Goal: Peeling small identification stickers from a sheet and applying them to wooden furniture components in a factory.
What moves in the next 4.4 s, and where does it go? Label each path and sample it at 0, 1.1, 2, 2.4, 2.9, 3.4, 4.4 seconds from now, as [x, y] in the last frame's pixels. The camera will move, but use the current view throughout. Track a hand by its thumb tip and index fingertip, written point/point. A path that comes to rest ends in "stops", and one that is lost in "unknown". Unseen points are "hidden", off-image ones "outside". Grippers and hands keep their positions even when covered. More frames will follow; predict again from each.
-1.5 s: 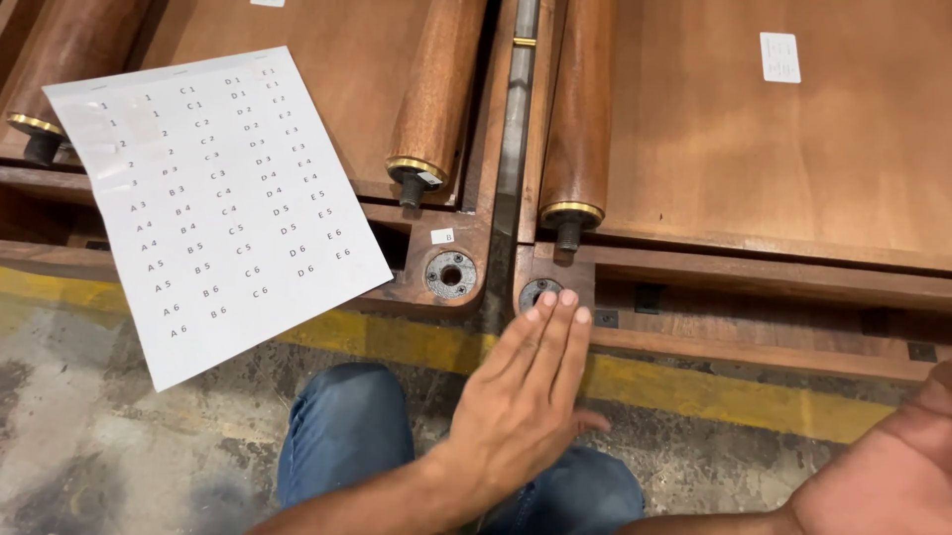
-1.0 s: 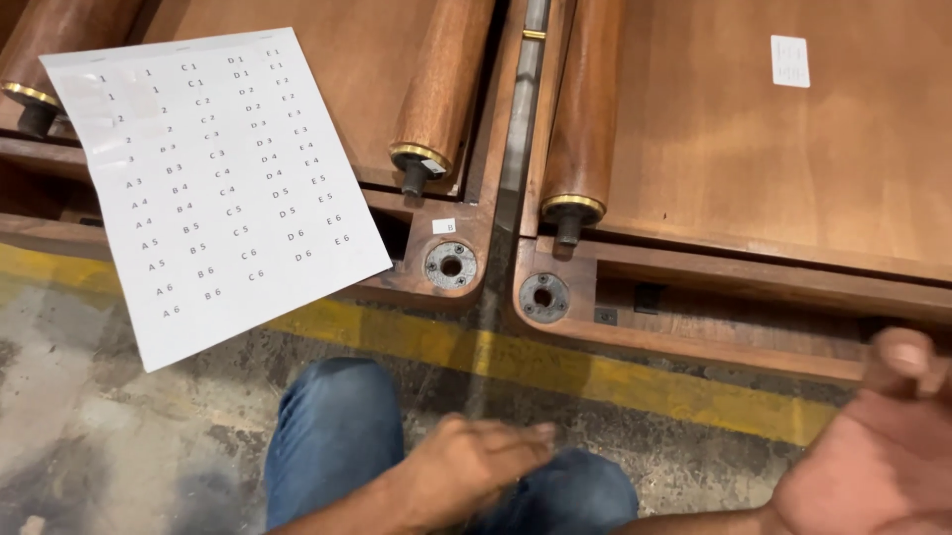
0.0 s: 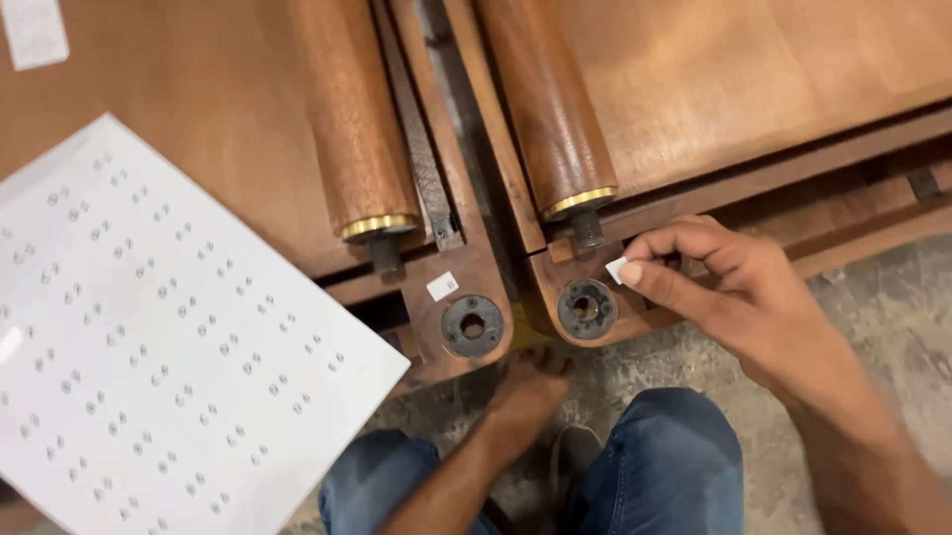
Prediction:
small white sticker: [619, 270] [595, 253] [612, 254] [618, 255] [601, 250] [594, 244] [598, 239]
left hand: [542, 395]/[557, 375] [535, 448]/[573, 394] [540, 463]/[572, 408] [540, 457]/[568, 405] [549, 464]/[579, 415] [548, 465]/[580, 414] [543, 444]/[575, 405]
right hand: [644, 283]/[628, 271] [655, 261]/[674, 259] [618, 259]/[710, 308] [651, 274]/[672, 247] [635, 259]/[668, 270] [632, 254]/[661, 230] [723, 246]/[704, 211]

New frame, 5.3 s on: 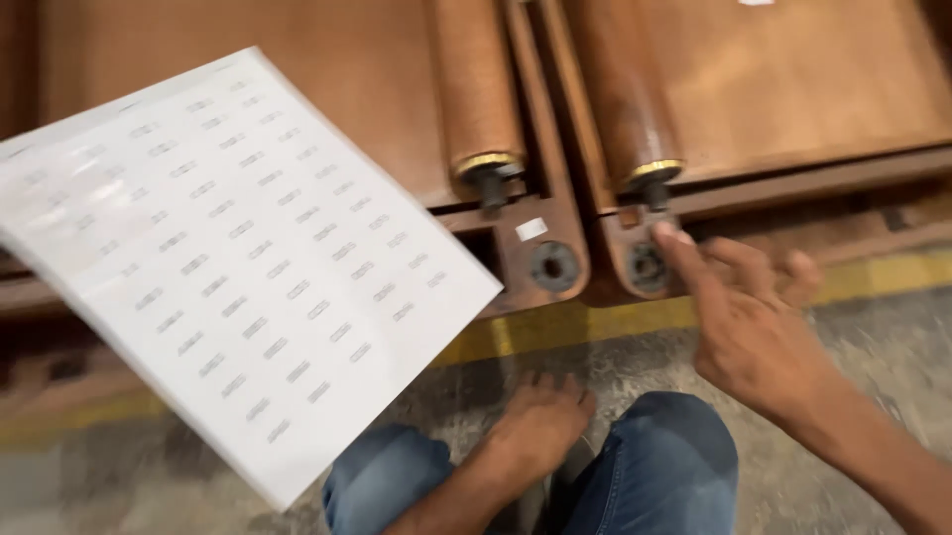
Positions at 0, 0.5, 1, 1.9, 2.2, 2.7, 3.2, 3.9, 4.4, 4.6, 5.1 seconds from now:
printed white sticker sheet: [253, 260] [253, 260] [275, 214] [350, 220] [340, 227] [315, 245] [305, 252] [317, 249] stops
left hand: [558, 428]/[583, 389] [494, 464]/[499, 432] [136, 297]/outside [192, 254]/[55, 236] [172, 262]/[37, 247] [146, 286]/outside [124, 291]/[13, 308] [148, 288]/[57, 312] [173, 291]/[98, 301] [157, 295]/[80, 321] [137, 287]/[58, 268]
right hand: [724, 321]/[673, 230] [701, 277]/[691, 247] [668, 357]/[635, 334] [190, 244]/[126, 227] [184, 251]/[126, 234] [160, 257]/[89, 245] [168, 258]/[103, 244] [166, 262]/[135, 240] [184, 256]/[158, 246] [174, 256]/[166, 236] [190, 259]/[141, 234]

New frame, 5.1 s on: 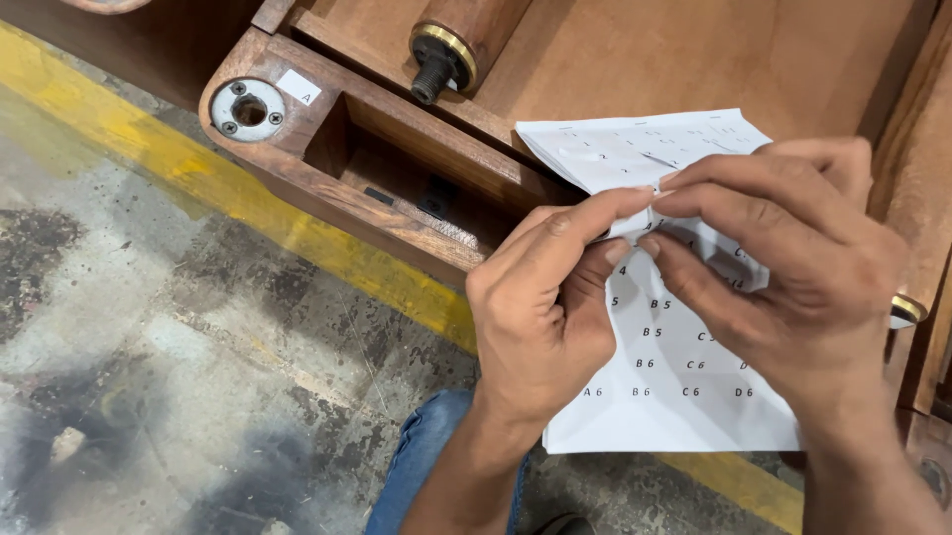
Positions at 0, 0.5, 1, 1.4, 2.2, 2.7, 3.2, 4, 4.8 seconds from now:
printed white sticker sheet: [672, 285] [668, 284] [656, 268] [658, 266] [655, 270] [659, 273] [659, 274] [677, 284] [680, 290]
left hand: [616, 238]/[634, 200] [581, 239]/[608, 192] [614, 219]/[610, 182] [616, 225]/[615, 195] [631, 228]/[614, 192] [633, 232]/[616, 197] [634, 232]/[624, 199] [643, 244]/[625, 184] [629, 258]/[648, 202]
right hand: [644, 239]/[663, 205] [635, 231]/[648, 214] [642, 231]/[651, 216] [652, 227]/[666, 208] [647, 221]/[666, 205] [652, 227]/[666, 227] [656, 226]/[665, 215] [692, 233]/[700, 208] [674, 249]/[688, 234]

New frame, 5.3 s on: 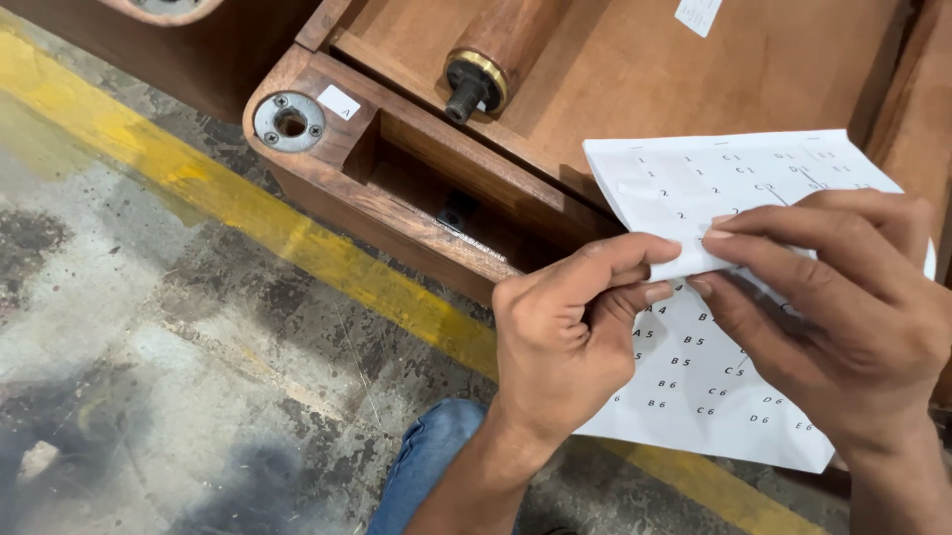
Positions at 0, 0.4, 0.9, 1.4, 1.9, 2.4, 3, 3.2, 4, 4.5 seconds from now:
printed white sticker sheet: [721, 297] [765, 317] [858, 383] outside outside outside outside outside [939, 411] [917, 414]
left hand: [648, 273]/[667, 242] [668, 297]/[717, 266] [792, 340]/[798, 304] [886, 445]/[867, 377] [875, 469]/[837, 440] [893, 471]/[857, 473] [890, 469]/[906, 505] [864, 449]/[891, 478] [805, 443]/[845, 503] [811, 436]/[830, 456]
right hand: [699, 274]/[720, 240] [720, 299]/[733, 265] [792, 333]/[818, 324] [894, 422]/outside [878, 445]/[947, 424] [852, 465]/[915, 436] [882, 458]/[946, 433] [872, 462]/[942, 434] [851, 459]/[889, 427] [873, 442]/[891, 406]

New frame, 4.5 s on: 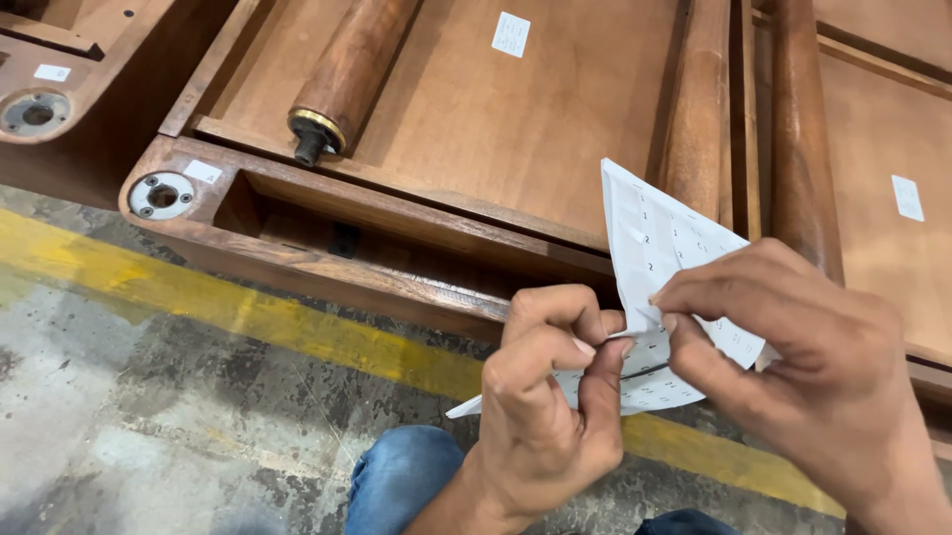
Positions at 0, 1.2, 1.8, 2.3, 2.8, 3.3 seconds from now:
printed white sticker sheet: [666, 297] [669, 313] [668, 314] [614, 249] [622, 231] [622, 231]
small white sticker: hidden [664, 314] [743, 264] [817, 263] [769, 308] [767, 303]
left hand: [626, 343]/[576, 341] [629, 346]/[586, 253] [584, 293]/[527, 220] [530, 205]/[522, 157] [769, 337]/[762, 313] [761, 335]/[751, 314]
right hand: [677, 333]/[675, 300] [686, 331]/[667, 311] [767, 280]/[737, 271] [864, 274]/[838, 259] [797, 317]/[772, 297] [788, 316]/[761, 295]

